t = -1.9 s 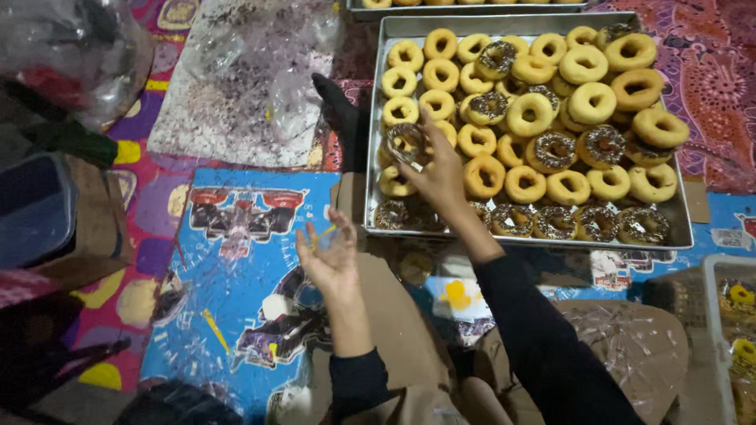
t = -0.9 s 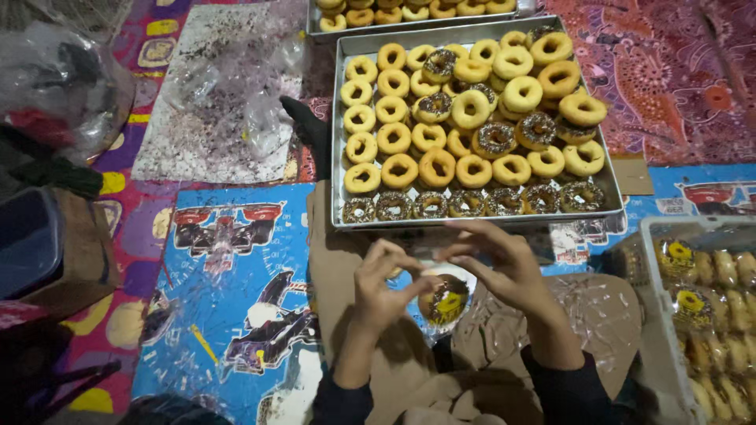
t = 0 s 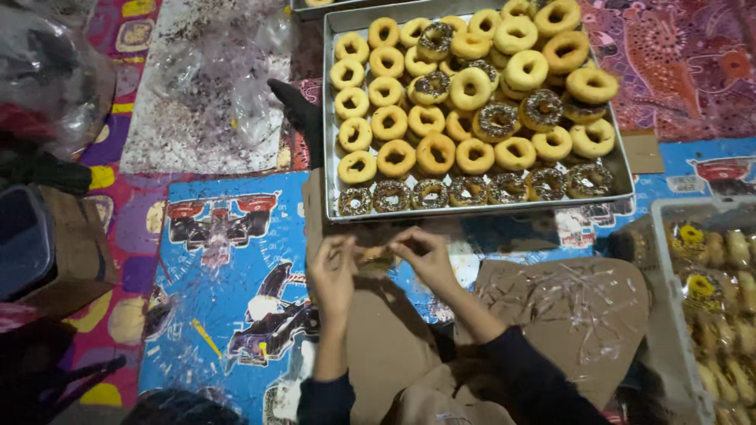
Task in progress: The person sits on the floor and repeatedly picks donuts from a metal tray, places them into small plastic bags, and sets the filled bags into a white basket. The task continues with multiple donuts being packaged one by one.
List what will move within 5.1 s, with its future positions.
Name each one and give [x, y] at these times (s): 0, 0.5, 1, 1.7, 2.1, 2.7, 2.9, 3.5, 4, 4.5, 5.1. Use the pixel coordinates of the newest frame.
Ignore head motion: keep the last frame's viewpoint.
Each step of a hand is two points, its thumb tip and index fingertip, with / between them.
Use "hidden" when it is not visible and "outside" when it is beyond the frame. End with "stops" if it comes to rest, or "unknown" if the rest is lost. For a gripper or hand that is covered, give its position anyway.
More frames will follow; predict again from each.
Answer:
chocolate sprinkle donut: [373, 257] [389, 255] [390, 245] [390, 245] [390, 245] [390, 245] [390, 245] [390, 245] [390, 245] hidden hidden
chocolate sprinkle donut: [497, 122] [497, 122] [497, 122] [495, 118] [420, 214] [465, 297] [459, 270] [383, 287] [371, 275] [386, 240] [386, 240]
clear bag with yellow logo: [373, 257] [387, 259] [390, 246] [390, 246] [390, 246] [390, 246] [390, 246] [390, 246] [390, 246] hidden hidden
clear bag with yellow logo: hidden [427, 273] [447, 252] [363, 196] [403, 207] [468, 305] [458, 274] [381, 287] [371, 279] [386, 241] [386, 241]
clear bag with yellow logo: hidden hidden hidden hidden hidden hidden hidden hidden [435, 267] [437, 249] [375, 200]
left hand: [353, 246]/[353, 248] [372, 260]/[359, 259] [461, 261]/[468, 255] [333, 191]/[346, 177] [378, 207]/[379, 174] [437, 275]/[432, 264] [443, 306]/[438, 296] [368, 243]/[366, 247] [357, 281]/[348, 284] [432, 247]/[416, 232] [353, 191]/[366, 189]
right hand: [398, 258]/[396, 250] [427, 256]/[428, 241] [467, 277]/[460, 261] [476, 146]/[525, 95] [428, 240]/[474, 174] [467, 271]/[453, 225] [459, 313]/[456, 291] [444, 277]/[441, 241] [411, 272]/[420, 276] [450, 264]/[447, 257] [522, 127]/[566, 105]

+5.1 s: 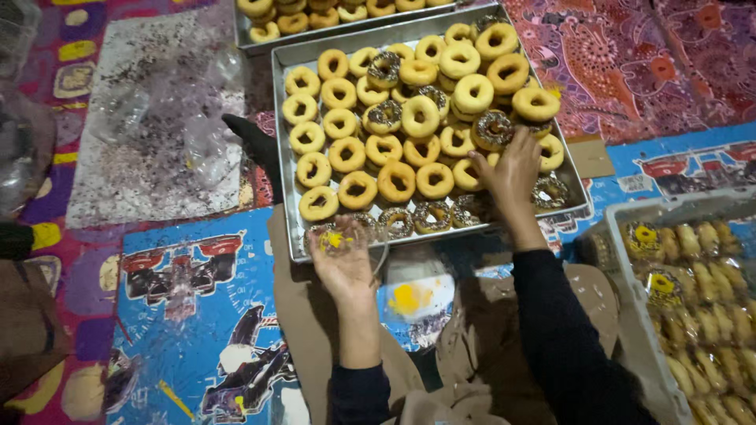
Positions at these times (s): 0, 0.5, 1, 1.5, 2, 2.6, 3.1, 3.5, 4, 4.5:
chocolate sprinkle donut: [355, 277] [355, 277] [355, 277] [355, 277] [355, 277] [355, 277] [370, 283] [353, 279] [425, 297] [649, 316]
chocolate sprinkle donut: [493, 130] [399, 265] [396, 300] [427, 337] [363, 341] [377, 344] [422, 301] [433, 306] [442, 306] [667, 317]
clear bag with yellow logo: [355, 278] [355, 278] [355, 278] [355, 278] [355, 278] [355, 278] [370, 284] [353, 280] [423, 294] [646, 316]
clear bag with yellow logo: [338, 240] [352, 237] [394, 284] [427, 328] [361, 334] [378, 346] [421, 299] [429, 303] [441, 306] [668, 318]
left hand: [315, 234]/[327, 230] [323, 243]/[339, 224] [365, 280]/[350, 262] [422, 356]/[411, 347] [337, 287]/[343, 284] [343, 328]/[332, 322] [357, 281]/[354, 273] [339, 284]/[339, 273] [403, 287]/[415, 280] [405, 299]/[414, 289]
right hand: [471, 156]/[507, 133] [408, 280]/[441, 221] [401, 308]/[394, 262] [426, 365]/[425, 358] [430, 303]/[425, 280] [378, 346]/[375, 319] [422, 312]/[428, 282] [432, 309]/[432, 287] [443, 304]/[449, 277] [659, 315]/[674, 308]

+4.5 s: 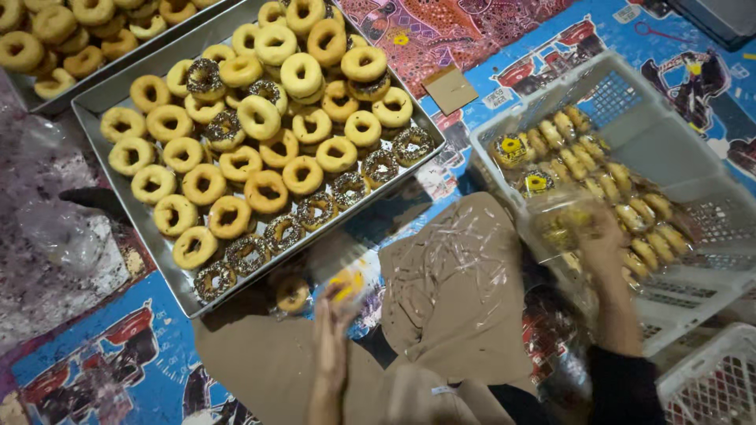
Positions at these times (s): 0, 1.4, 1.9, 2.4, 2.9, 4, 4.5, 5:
chocolate sprinkle donut: [292, 292] [445, 306] [597, 254] [603, 272] stops
chocolate sprinkle donut: [555, 224] [578, 224] [578, 224] [578, 224] [578, 224] hidden hidden hidden
golden donut with chocolate topping: [194, 247] [194, 247] [194, 247] [194, 247] [194, 247] [194, 247] [176, 257] [191, 246]
bagged donut: hidden [428, 304] [609, 252] hidden hidden hidden hidden hidden
clear bag with yellow logo: [292, 293] [449, 305] [595, 251] [603, 270] stops
clear bag with yellow logo: [553, 224] [578, 224] [578, 224] [578, 224] [578, 224] hidden hidden hidden
clear bag with yellow logo: hidden hidden hidden [326, 284] [326, 280] [175, 334] [154, 413] outside
left hand: [325, 302]/[336, 286] [427, 295]/[441, 279] [374, 299]/[386, 291] [337, 303]/[313, 291] [327, 285]/[319, 286] [155, 336]/[161, 325] [129, 423]/[134, 410] outside
right hand: [560, 222]/[572, 210] [442, 329]/[443, 269] [585, 270]/[608, 254] [335, 278]/[334, 263] [352, 273]/[348, 270] [223, 263]/[208, 253] [168, 299]/[168, 292] [180, 251]/[167, 241]

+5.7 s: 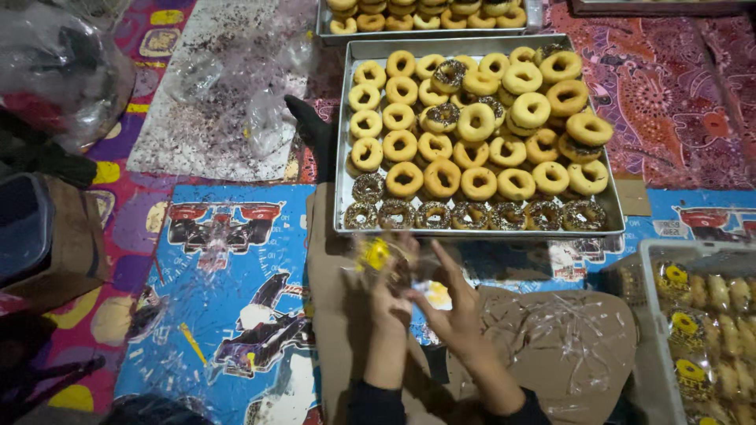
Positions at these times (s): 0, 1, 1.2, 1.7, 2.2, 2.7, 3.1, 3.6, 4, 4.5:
golden donut with chocolate topping: [398, 269] [403, 331] [394, 300] [395, 277] [399, 269] stops
golden donut with chocolate topping: [404, 179] [404, 179] [404, 179] [404, 179] [404, 179] [405, 175] [415, 252] [407, 246] [403, 274] [398, 318]
clear bag with yellow logo: [377, 255] [406, 329] [395, 296] [395, 277] [399, 269] stops
clear bag with yellow logo: hidden hidden hidden [431, 297] [460, 275] [310, 243] [356, 233] [399, 242] [447, 291] [400, 317]
left hand: [390, 260]/[366, 228] [398, 277]/[399, 275] [376, 267]/[376, 271] [379, 280]/[376, 281] [480, 301]/[484, 284] [286, 236]/[299, 232] [331, 232]/[353, 208] [381, 249]/[358, 231] [432, 306]/[426, 296] [394, 290]/[396, 285]
right hand: [408, 283]/[431, 235] [516, 302]/[515, 270] [420, 281]/[418, 268] [433, 276]/[429, 265] [463, 307]/[458, 291] [400, 185]/[393, 178] [423, 263]/[460, 221] [411, 267]/[424, 227] [463, 308]/[452, 285] [520, 270]/[513, 259]

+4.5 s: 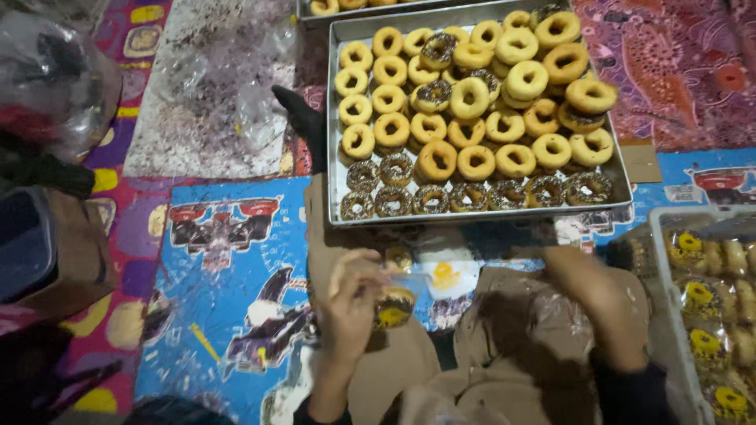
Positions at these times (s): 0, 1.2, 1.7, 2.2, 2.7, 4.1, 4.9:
golden donut with chocolate topping: [398, 260] [398, 260] [405, 254] [536, 312] outside hidden hidden
golden donut with chocolate topping: [392, 307] [355, 261] [474, 284] [544, 323] outside hidden hidden
clear bag with yellow logo: [398, 260] [398, 260] [405, 254] [535, 309] outside hidden hidden
clear bag with yellow logo: [392, 307] [356, 267] [471, 289] [531, 327] outside hidden hidden
clear bag with yellow logo: hidden hidden hidden hidden hidden [497, 243] [330, 239]
left hand: [384, 280]/[387, 275] [345, 275]/[339, 282] [411, 274]/[401, 251] [507, 289]/[521, 299] [500, 276]/[518, 283] [486, 279]/[485, 262] [309, 234]/[316, 229]
right hand: [516, 251]/[509, 240] [383, 275]/[383, 281] [467, 296]/[475, 274] [533, 324]/[543, 295] outside [495, 286]/[490, 252] [405, 173]/[418, 150]

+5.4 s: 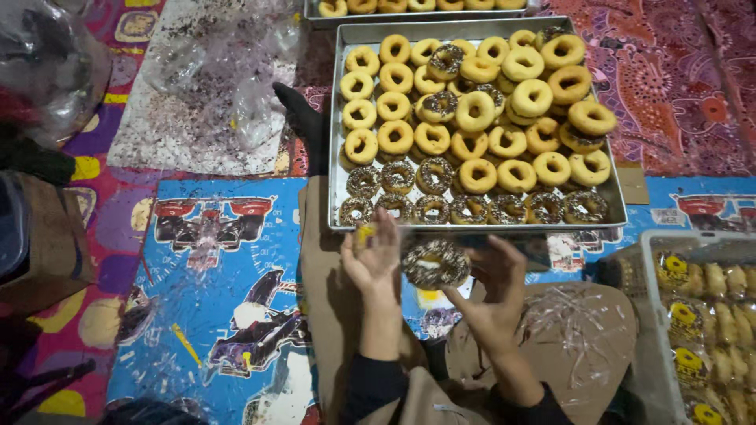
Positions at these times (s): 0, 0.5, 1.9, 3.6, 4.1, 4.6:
golden donut with chocolate topping: [433, 263] [374, 258] [470, 283] hidden hidden hidden
clear bag with yellow logo: [366, 235] [357, 251] [474, 287] hidden hidden hidden
left hand: [350, 233]/[363, 220] [323, 265]/[340, 215] [463, 312]/[464, 303] unknown
right hand: [445, 279]/[491, 231] [399, 284]/[428, 223] [472, 328]/[473, 314] [445, 245]/[446, 237] [447, 278]/[447, 269] [482, 283]/[481, 272]

